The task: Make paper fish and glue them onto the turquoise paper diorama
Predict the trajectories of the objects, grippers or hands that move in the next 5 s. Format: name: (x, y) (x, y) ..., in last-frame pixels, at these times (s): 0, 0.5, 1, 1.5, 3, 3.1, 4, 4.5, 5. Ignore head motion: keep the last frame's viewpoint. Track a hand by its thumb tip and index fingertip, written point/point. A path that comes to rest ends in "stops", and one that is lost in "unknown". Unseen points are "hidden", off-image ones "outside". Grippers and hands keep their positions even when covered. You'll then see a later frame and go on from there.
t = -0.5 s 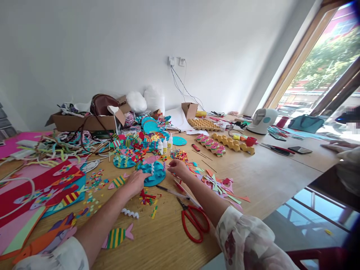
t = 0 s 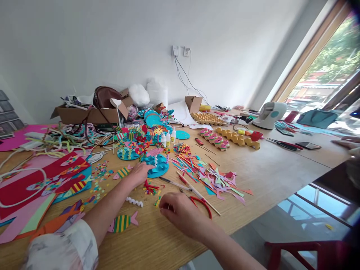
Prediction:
right hand: (165, 211)/(160, 214) (141, 253)/(136, 260) (133, 255)/(125, 259) (137, 249)/(128, 254) (136, 248)/(129, 253) (136, 248)/(129, 252) (166, 183)/(161, 182) (162, 170)/(155, 163) (159, 164)/(157, 164)

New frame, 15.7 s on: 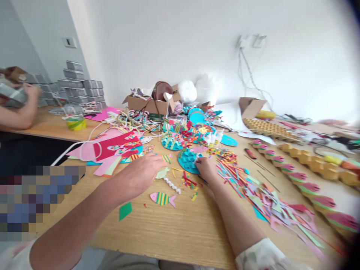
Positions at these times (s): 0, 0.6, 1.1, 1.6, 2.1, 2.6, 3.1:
left hand: (155, 168)/(167, 170) (187, 165)/(193, 167) (190, 166)/(193, 167) (189, 165)/(193, 166) (188, 164)/(193, 164) (189, 165)/(194, 165) (189, 165)/(196, 165)

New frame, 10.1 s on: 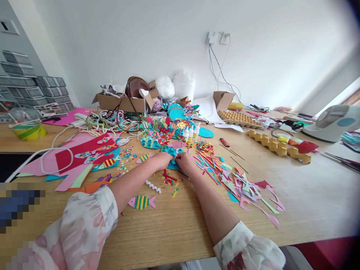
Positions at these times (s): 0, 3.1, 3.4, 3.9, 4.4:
right hand: (178, 160)/(176, 160) (177, 159)/(176, 158) (178, 159)/(176, 157) (181, 155)/(179, 157) (176, 168)/(175, 172)

